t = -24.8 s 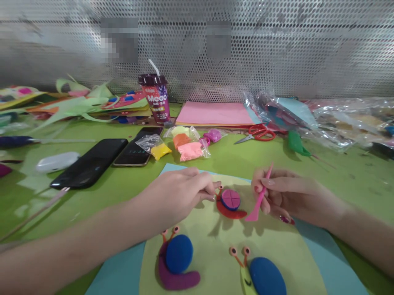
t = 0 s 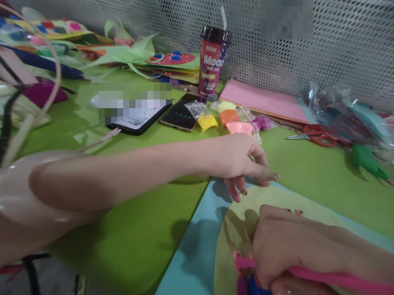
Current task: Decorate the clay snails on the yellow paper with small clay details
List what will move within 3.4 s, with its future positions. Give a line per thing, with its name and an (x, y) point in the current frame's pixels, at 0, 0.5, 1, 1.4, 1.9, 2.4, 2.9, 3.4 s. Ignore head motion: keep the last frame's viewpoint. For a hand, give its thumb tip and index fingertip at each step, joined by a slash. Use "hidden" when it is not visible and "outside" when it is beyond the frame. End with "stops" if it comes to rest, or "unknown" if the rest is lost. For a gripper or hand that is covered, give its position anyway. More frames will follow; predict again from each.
pink plastic clay sculpting tool: hidden hidden hidden outside (328, 163) (364, 152) (378, 157) outside
left hand: (284, 181)/(271, 183) (278, 184)/(270, 182) (280, 188)/(268, 181) (290, 179)/(273, 178) (331, 161)/(299, 165) (310, 139)/(298, 151) (317, 133)/(299, 156) (308, 133)/(299, 148)

